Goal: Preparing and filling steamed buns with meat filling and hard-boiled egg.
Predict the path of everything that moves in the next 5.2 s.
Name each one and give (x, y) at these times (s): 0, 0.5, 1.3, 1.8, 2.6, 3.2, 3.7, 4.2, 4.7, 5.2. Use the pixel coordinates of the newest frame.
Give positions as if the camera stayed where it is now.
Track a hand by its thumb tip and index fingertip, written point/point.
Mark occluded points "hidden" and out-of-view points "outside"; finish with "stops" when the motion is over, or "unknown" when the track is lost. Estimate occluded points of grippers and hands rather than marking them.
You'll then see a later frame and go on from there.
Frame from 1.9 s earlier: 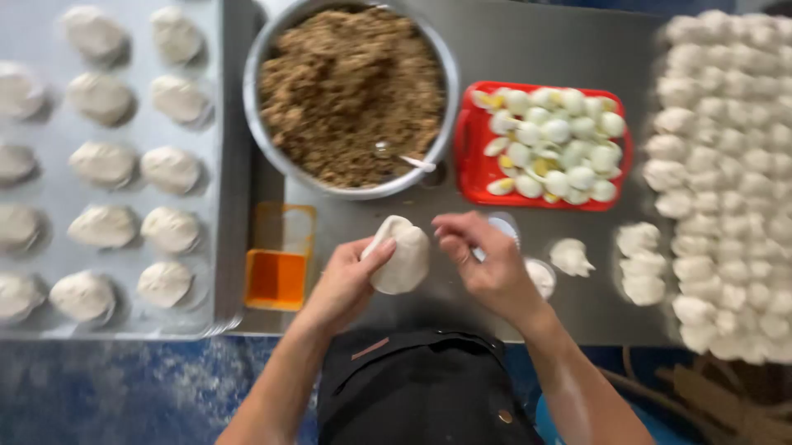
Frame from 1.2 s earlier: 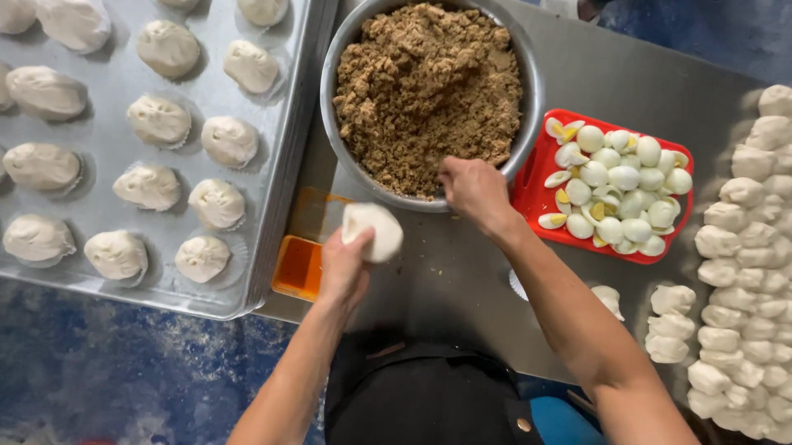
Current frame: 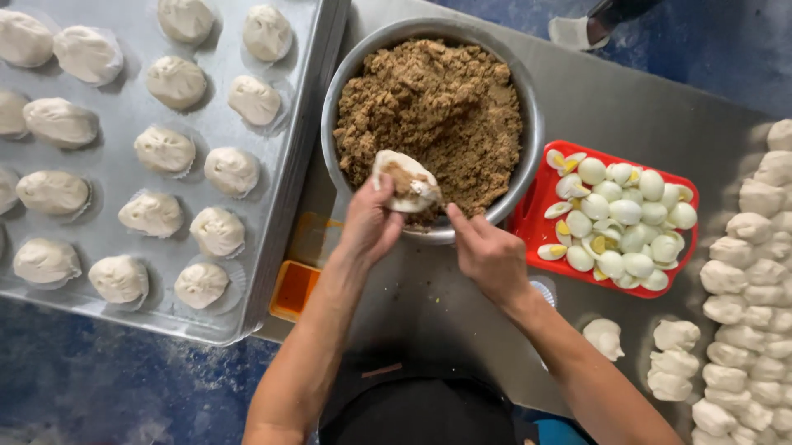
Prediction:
white dough bun: (406, 182) (357, 216) (426, 202) (425, 203) (426, 220) (448, 238) (409, 162) (453, 219) (458, 245) (471, 252)
metal spoon: (436, 200) (431, 197) (487, 201) (462, 214) (495, 224) (501, 229) stops
hard-boiled egg wedge: (552, 251) (552, 251) (552, 251) (552, 251) (552, 251) (547, 232) (556, 244) (492, 231) (466, 248) (471, 252)
left hand: (388, 174)/(402, 162) (346, 203)/(351, 190) (428, 192)/(426, 180) (429, 197)/(427, 182) (426, 209)/(426, 195) (433, 228)/(448, 208) (411, 175)/(410, 150) (444, 211)/(454, 194) (465, 250)/(468, 221) (469, 262)/(469, 218)
right hand: (456, 231)/(448, 204) (438, 193)/(433, 190) (493, 227)/(492, 207) (466, 246)/(465, 220) (481, 237)/(479, 222) (539, 229)/(554, 236) (551, 241)/(559, 239) (493, 246)/(497, 230) (492, 268)/(488, 245) (527, 278)/(538, 257)

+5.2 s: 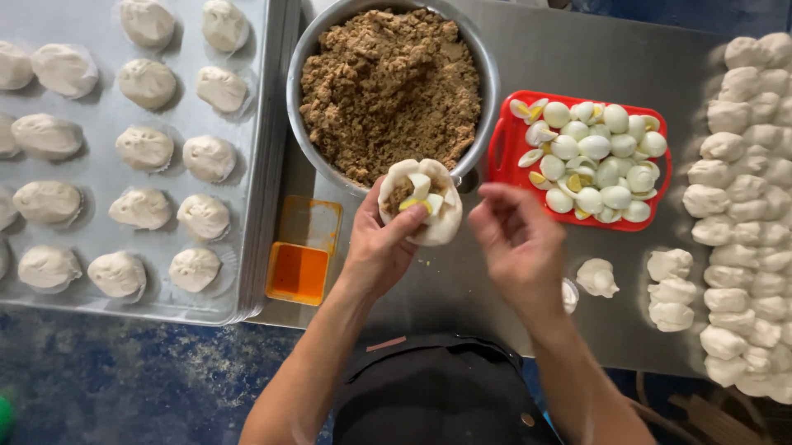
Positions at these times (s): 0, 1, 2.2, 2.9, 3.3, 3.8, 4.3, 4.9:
white dough bun: (421, 201) (446, 214) (441, 214) (452, 214) (438, 247) (441, 233) (438, 233) (444, 247)
left hand: (418, 209)/(414, 171) (456, 216)/(461, 185) (439, 222)/(445, 184) (423, 227)/(444, 193) (419, 284)/(441, 217) (403, 222)/(442, 173) (411, 225)/(452, 203) (433, 229)/(461, 213)
right hand: (473, 214)/(480, 192) (474, 219)/(480, 206) (449, 245)/(459, 200) (455, 237)/(467, 220) (475, 264)/(473, 248) (479, 242)/(480, 221) (462, 248)/(473, 218) (462, 256)/(468, 245)

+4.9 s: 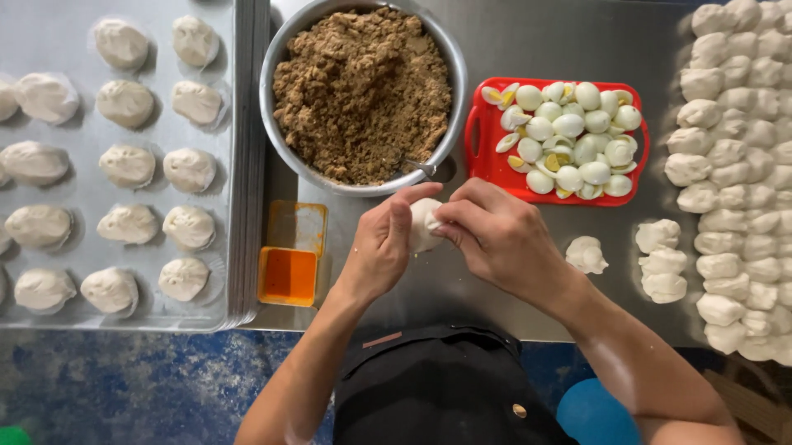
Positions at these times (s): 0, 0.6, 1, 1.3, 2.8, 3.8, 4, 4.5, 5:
white dough bun: (426, 225) (426, 242) (461, 294) (517, 254) (619, 297) stops
white dough bun: (585, 255) (585, 255) (585, 255) (585, 255) (613, 264) (485, 296) (456, 294) (391, 252) (333, 229)
metal spoon: (420, 166) (420, 166) (420, 166) (420, 166) (420, 166) (420, 166) (420, 166) (439, 157) (402, 146)
left hand: (404, 202)/(438, 189) (397, 181)/(462, 211) (444, 253)/(462, 254) (456, 255)/(454, 253) (492, 237)/(480, 219) (440, 217)/(504, 182) (392, 206)/(449, 174) (395, 262)/(400, 253) (309, 215)/(331, 214)
right hand: (438, 228)/(443, 217) (430, 262)/(430, 221) (456, 320)/(469, 266) (515, 271)/(529, 244) (619, 256)/(617, 249) (512, 286)/(575, 185) (492, 282)/(496, 262) (449, 167)/(455, 152) (390, 144)/(398, 147)

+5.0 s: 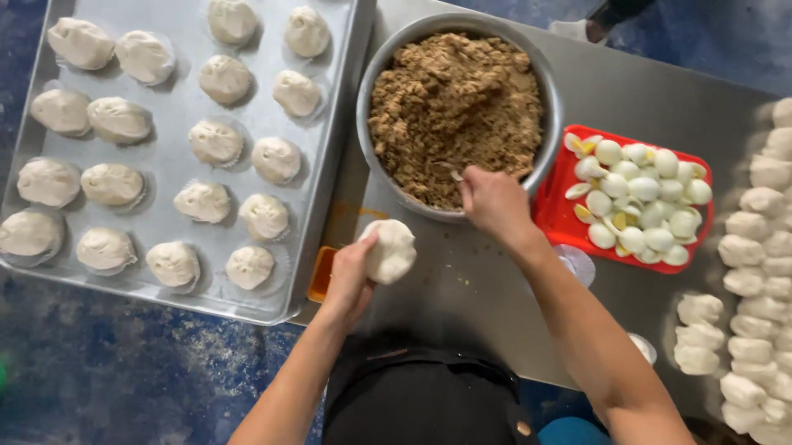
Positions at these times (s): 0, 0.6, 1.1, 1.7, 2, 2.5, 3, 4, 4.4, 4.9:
white dough bun: (389, 250) (384, 218) (420, 174) (387, 200) (448, 184) (431, 183) (439, 200) (426, 196) (398, 219) (451, 220)
metal spoon: (454, 174) (445, 208) (440, 190) (463, 199) (470, 180) (476, 184) (493, 206) (472, 184) (480, 174) (480, 174)
left hand: (373, 234)/(390, 235) (375, 209)/(390, 210) (399, 157)/(422, 154) (384, 188)/(392, 179) (432, 167)/(452, 165) (430, 171)/(437, 162) (431, 195)/(441, 183) (425, 191)/(428, 180) (385, 210)/(393, 198) (445, 214)/(451, 203)
right hand: (462, 180)/(467, 183) (450, 197)/(444, 202) (468, 215)/(460, 188) (478, 201)/(469, 203) (476, 209)/(473, 185) (498, 211)/(498, 194) (516, 235)/(505, 221) (502, 213)/(508, 190) (612, 245)/(609, 238) (638, 198)/(650, 192)

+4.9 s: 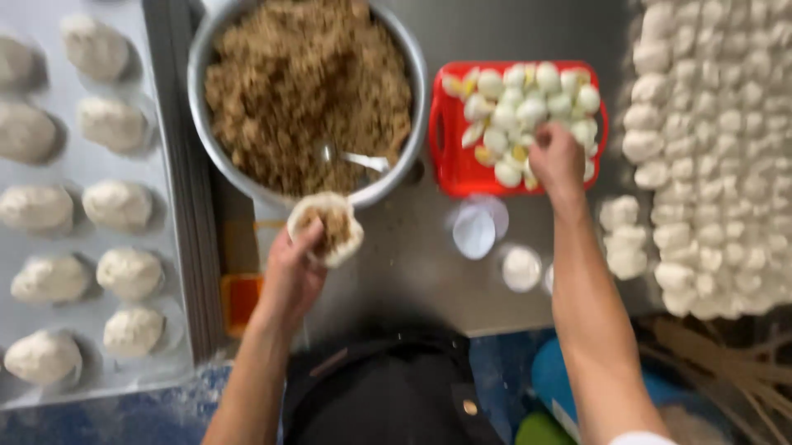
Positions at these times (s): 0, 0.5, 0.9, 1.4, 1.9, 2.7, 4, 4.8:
white dough bun: (325, 229) (359, 223) (377, 235) (368, 268) (368, 295) (380, 284) (380, 292) (370, 276)
hard-boiled egg wedge: hidden (533, 144) (510, 177) (367, 266) (361, 300) (379, 291) hidden hidden
left hand: (316, 224)/(326, 207) (356, 216)/(362, 200) (371, 228)/(381, 210) (363, 270)/(376, 237) (365, 299)/(376, 260) (379, 295)/(379, 254) (384, 302)/(388, 245) (363, 283)/(359, 238)
right hand: (531, 140)/(541, 131) (533, 144)/(543, 137) (519, 177)/(510, 159) (383, 280)/(386, 262) (385, 293)/(386, 283) (419, 295)/(416, 279) (382, 312)/(376, 287) (379, 294)/(381, 271)

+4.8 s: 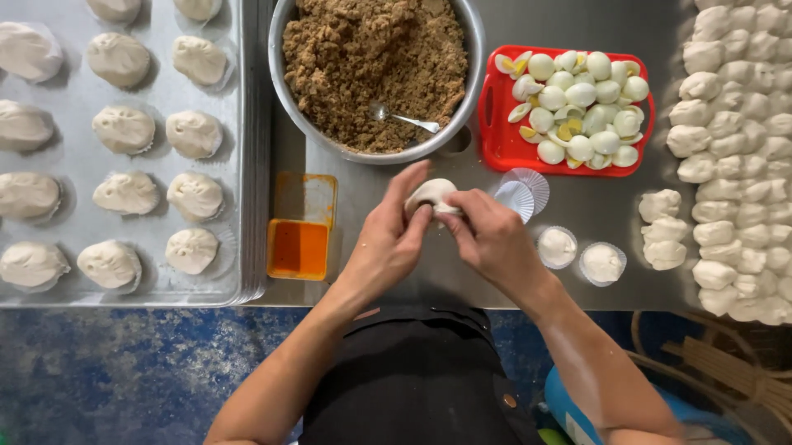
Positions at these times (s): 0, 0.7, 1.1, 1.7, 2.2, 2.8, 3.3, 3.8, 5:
white dough bun: (601, 262) (601, 262) (601, 262) (601, 262) (601, 262) (601, 262) (601, 262) (601, 262) (514, 254)
white dough bun: (433, 200) (434, 216) (433, 228) (432, 209) (440, 223) (461, 248) (526, 212) (528, 232) (280, 147)
white bun in paper liner: (556, 246) (556, 246) (556, 246) (556, 246) (556, 246) (556, 246) (556, 246) (556, 246) (489, 208)
white paper liner: (601, 266) (601, 266) (601, 266) (601, 266) (601, 266) (601, 266) (601, 266) (601, 266) (516, 260)
white paper liner: (512, 201) (512, 201) (512, 201) (512, 201) (512, 201) (512, 201) (512, 201) (522, 232) (282, 156)
left hand: (427, 206)/(426, 164) (401, 218)/(437, 184) (397, 197)/(457, 193) (393, 187)/(446, 184) (404, 194)/(430, 167) (443, 200)/(471, 237) (466, 211)/(460, 214) (474, 170)/(510, 195) (257, 145)/(290, 145)
right hand: (440, 219)/(445, 196) (453, 226)/(460, 204) (452, 235)/(458, 205) (453, 219)/(457, 205) (457, 232)/(463, 222) (463, 263)/(474, 222) (518, 222)/(534, 196) (531, 240)/(529, 219) (500, 226)/(491, 203)

